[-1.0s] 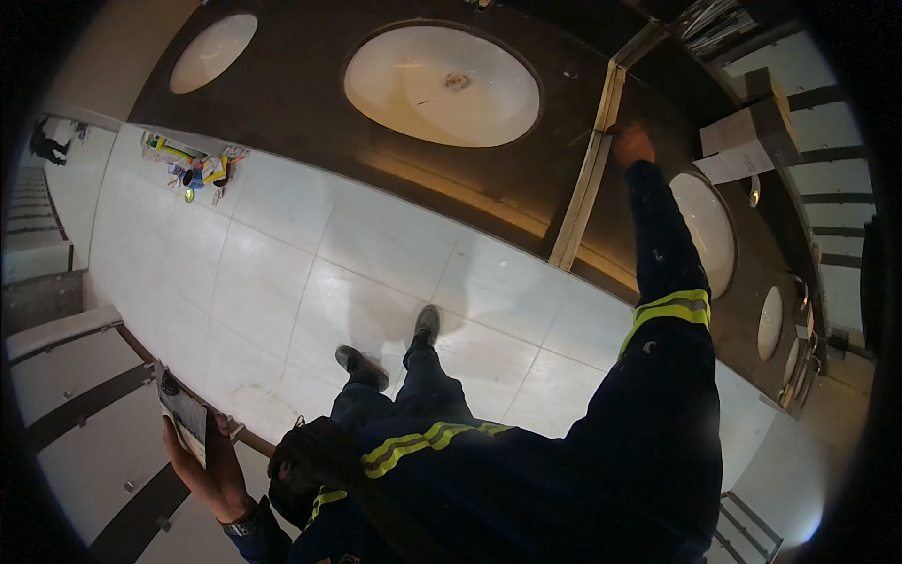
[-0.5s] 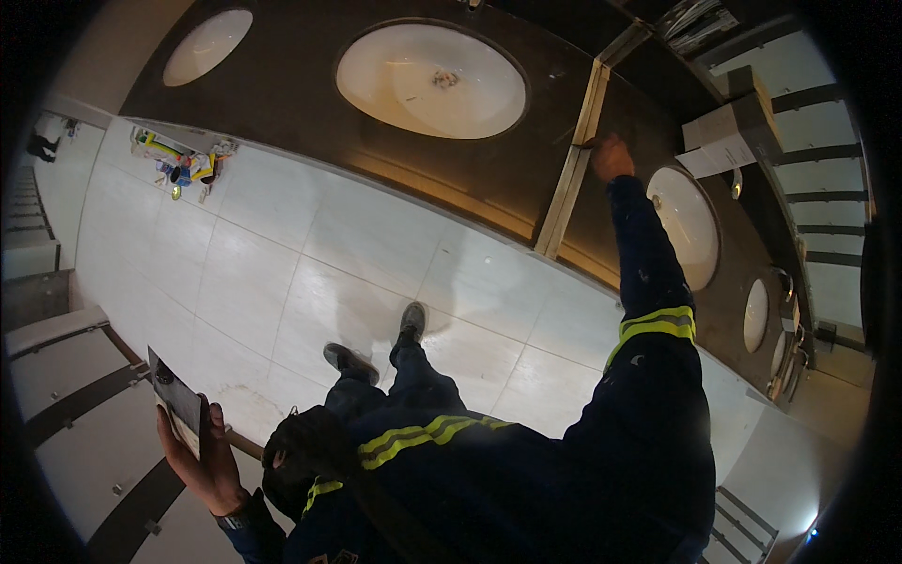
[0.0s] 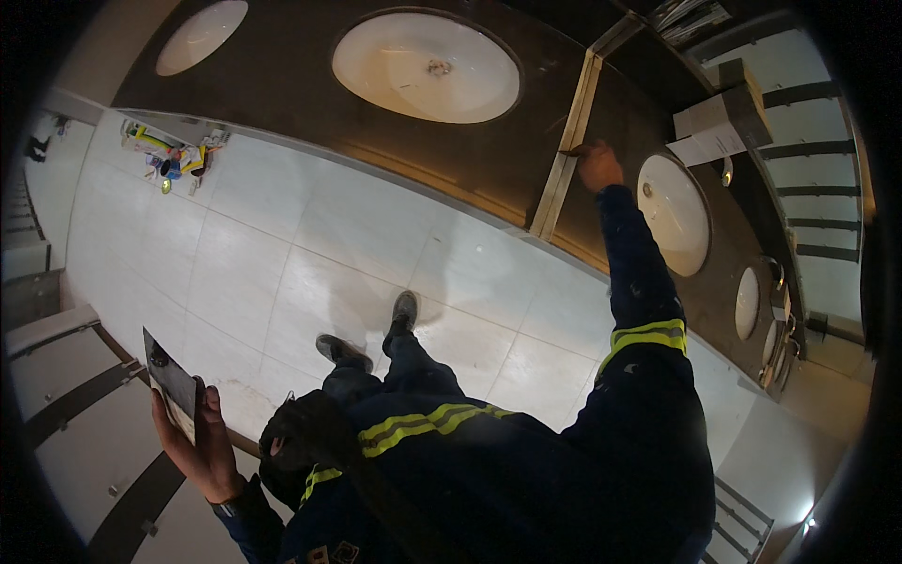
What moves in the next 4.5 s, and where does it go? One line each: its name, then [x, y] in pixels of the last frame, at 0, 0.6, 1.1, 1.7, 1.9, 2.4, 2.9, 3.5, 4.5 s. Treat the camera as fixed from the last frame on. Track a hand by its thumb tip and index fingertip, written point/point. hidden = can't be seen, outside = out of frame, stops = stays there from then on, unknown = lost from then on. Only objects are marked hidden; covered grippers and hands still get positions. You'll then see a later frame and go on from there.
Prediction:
wide metal scraper with taped handle and dark putty: [172, 381] [171, 387] [166, 393] [161, 404] [157, 408] [231, 394] [249, 494] [118, 409] [35, 338]
small metal putty knife: [569, 152] [565, 178] [558, 202] [549, 237] [545, 251] [458, 360] [327, 393] [121, 416] [53, 301]
left hand: [157, 399]/[166, 376] [155, 401]/[164, 380] [154, 407]/[160, 384] [149, 417]/[155, 399] [146, 418]/[152, 399] [196, 409]/[207, 366] [221, 500]/[246, 462] [121, 430]/[107, 389] [33, 359]/[33, 336]
right hand: [585, 156]/[574, 151] [581, 184]/[570, 175] [573, 211]/[564, 201] [559, 247]/[550, 236] [553, 262]/[544, 251] [499, 397]/[480, 352] [321, 472]/[300, 455] [156, 459]/[144, 418] [68, 313]/[52, 313]

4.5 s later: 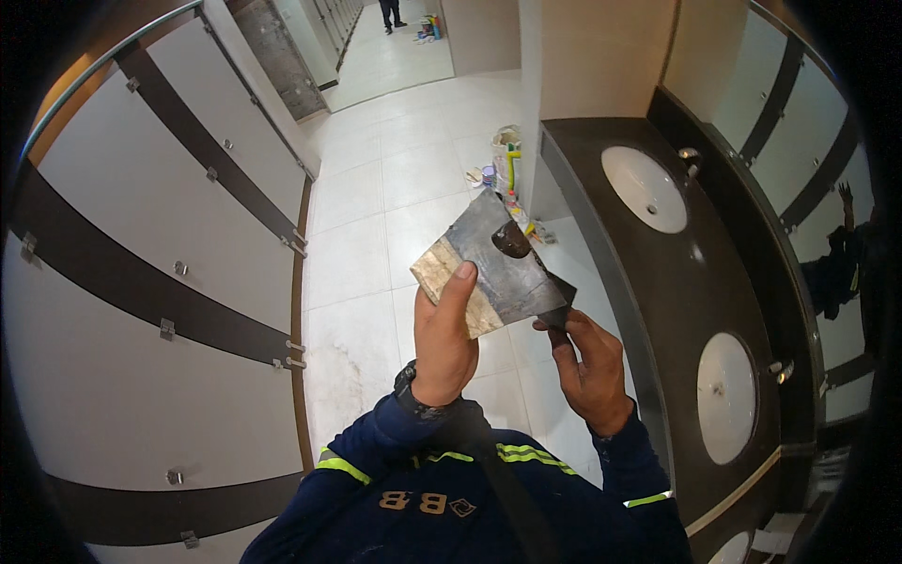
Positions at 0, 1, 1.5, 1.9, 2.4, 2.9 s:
wide metal scraper with taped handle and dark putty: [488, 265] [312, 120] [330, 73] [308, 64] [278, 78] hidden
small metal putty knife: [558, 303] [348, 146] [350, 63] hidden hidden hidden
left hand: [458, 266]/[465, 240] [299, 123]/[306, 120] [320, 75]/[327, 73] [298, 65]/[305, 65] [278, 76]/[281, 77] [281, 71]/[284, 71]
right hand: [559, 338]/[547, 308] [363, 146]/[355, 136] [348, 64]/[340, 72] [333, 68]/[331, 75] [283, 49]/[284, 49] [283, 41]/[283, 41]

